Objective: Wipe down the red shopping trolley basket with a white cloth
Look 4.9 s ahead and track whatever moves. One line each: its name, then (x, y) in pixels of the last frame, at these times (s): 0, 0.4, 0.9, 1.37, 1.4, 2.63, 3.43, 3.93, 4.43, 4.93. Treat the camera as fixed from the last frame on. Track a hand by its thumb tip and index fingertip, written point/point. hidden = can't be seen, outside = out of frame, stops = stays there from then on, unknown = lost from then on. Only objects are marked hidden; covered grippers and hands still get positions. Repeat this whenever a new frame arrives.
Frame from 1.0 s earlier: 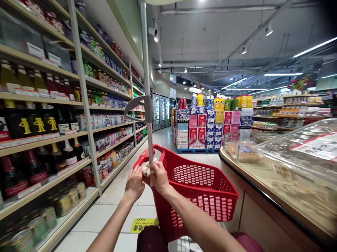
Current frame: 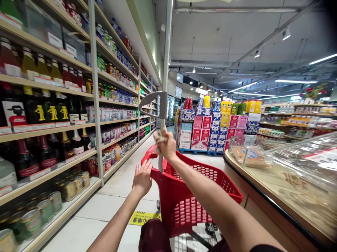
red shopping trolley: (192, 193) (193, 189) (194, 188) (193, 180) (194, 181) (199, 172) (193, 175) (189, 178) (191, 178) (183, 175)
white cloth: (159, 137) (157, 172) (169, 178) (172, 197) (173, 198) (202, 164) (205, 165) (207, 166) (210, 161) (200, 164)
left hand: (147, 177)/(153, 165) (146, 178)/(153, 164) (149, 178)/(155, 164) (155, 176)/(160, 165) (155, 176)/(160, 165) unknown
right hand: (160, 140)/(162, 137) (162, 178)/(156, 173) (164, 191)/(160, 190) (172, 191)/(168, 191) (173, 190)/(169, 190) (204, 174)/(198, 165) unknown

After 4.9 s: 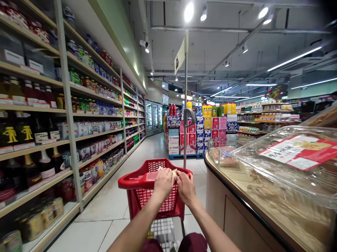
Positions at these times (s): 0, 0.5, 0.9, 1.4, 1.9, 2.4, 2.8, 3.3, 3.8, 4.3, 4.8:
red shopping trolley: (157, 189) (160, 190) (163, 191) (165, 190) (167, 189) stops
white cloth: (174, 175) (171, 175) (171, 177) (152, 170) (163, 171) (175, 173) (172, 171) (175, 172) (168, 171) (150, 170) (158, 171)
left hand: (170, 176)/(170, 173) (169, 180)/(170, 175) (168, 181)/(169, 175) (156, 177)/(156, 172) (167, 174)/(167, 171) (170, 176)/(169, 171) (168, 174)/(169, 170) (169, 176)/(171, 171) (164, 177)/(166, 172) (152, 174)/(154, 171) (153, 173)/(154, 170)
right hand: (178, 176)/(174, 171) (182, 178)/(181, 169) (183, 178)/(182, 170) (183, 179)/(181, 170) (186, 175)/(185, 164) (185, 171)/(184, 161) (181, 172)/(182, 162) (179, 173)/(178, 163) (178, 176)/(176, 167) stops

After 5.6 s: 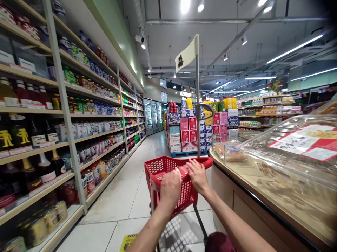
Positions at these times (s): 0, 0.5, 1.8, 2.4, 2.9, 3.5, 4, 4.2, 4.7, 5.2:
red shopping trolley: (173, 184) (163, 185) (169, 188) (171, 186) (169, 187) (170, 186) (171, 188) (169, 191) (171, 189) (171, 189)
white cloth: (177, 172) hidden (181, 180) (193, 182) (201, 193) (206, 173) (204, 185) (205, 196) (208, 183) (217, 171)
left hand: (180, 177)/(179, 172) (186, 180)/(189, 176) (172, 188)/(177, 180) (183, 182)/(186, 179) (166, 194)/(168, 181) (166, 194)/(167, 183) (166, 198)/(166, 185) stops
right hand: (188, 169)/(184, 164) (198, 175)/(191, 173) (205, 174)/(201, 171) (197, 187)/(192, 175) (203, 192)/(196, 186) (205, 177)/(203, 170) (205, 188)/(200, 182) (205, 195)/(200, 189) (208, 190)/(204, 187) (216, 177)/(214, 171)

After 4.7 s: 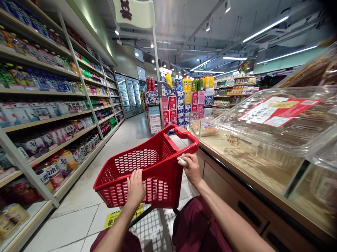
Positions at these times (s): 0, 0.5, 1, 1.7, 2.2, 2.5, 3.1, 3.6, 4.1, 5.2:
white cloth: (182, 162) (191, 150) (191, 147) (191, 150) (177, 159) (177, 170) (181, 172) (181, 178) (190, 160) (181, 167)
right hand: (182, 168)/(179, 165) (190, 155)/(188, 149) (189, 155)/(187, 146) (187, 155)/(185, 150) (180, 163)/(177, 160) (180, 172)/(176, 170) (186, 173)/(181, 172) (188, 174)/(183, 173) (194, 166)/(190, 161) (188, 165)/(183, 164)

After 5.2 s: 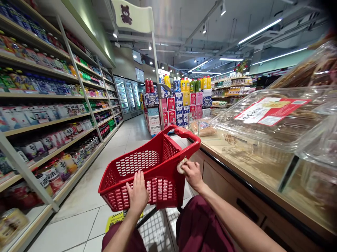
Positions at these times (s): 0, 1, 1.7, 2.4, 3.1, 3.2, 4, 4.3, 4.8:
white cloth: (181, 166) (176, 151) (171, 182) (151, 184) (111, 198) (121, 209) (145, 189) (154, 192) (169, 172)
left hand: (142, 189)/(142, 172) (141, 190)/(142, 173) (135, 193)/(135, 176) (111, 204)/(115, 186) (95, 216)/(103, 194) (94, 216)/(103, 195) (119, 198)/(122, 182) (127, 195)/(130, 179) (134, 192)/(136, 176)
right hand: (188, 164)/(183, 163) (176, 158)/(173, 156) (172, 179)/(171, 181) (149, 187)/(150, 190) (114, 205)/(113, 204) (119, 209)/(118, 208) (146, 191)/(145, 191) (154, 190)/(155, 191) (173, 176)/(170, 175)

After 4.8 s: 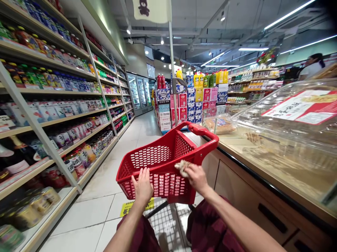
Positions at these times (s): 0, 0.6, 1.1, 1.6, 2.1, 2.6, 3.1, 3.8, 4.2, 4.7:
white cloth: (182, 167) (166, 164) (181, 149) (202, 146) (209, 137) (201, 140) (203, 141) (181, 156) (178, 156) (191, 149)
left hand: (147, 183)/(149, 168) (151, 182)/(151, 167) (149, 184)/(151, 168) (152, 185)/(155, 168) (154, 185)/(158, 167) (156, 183)/(158, 167) (154, 185)/(155, 168) stops
right hand: (186, 172)/(183, 171) (167, 167)/(165, 163) (174, 160)/(173, 154) (207, 146)/(203, 144) (211, 141)/(206, 137) (204, 143)/(199, 141) (199, 143)/(198, 139) (188, 156)/(181, 153) (186, 158)/(179, 155) (192, 154)/(186, 149)

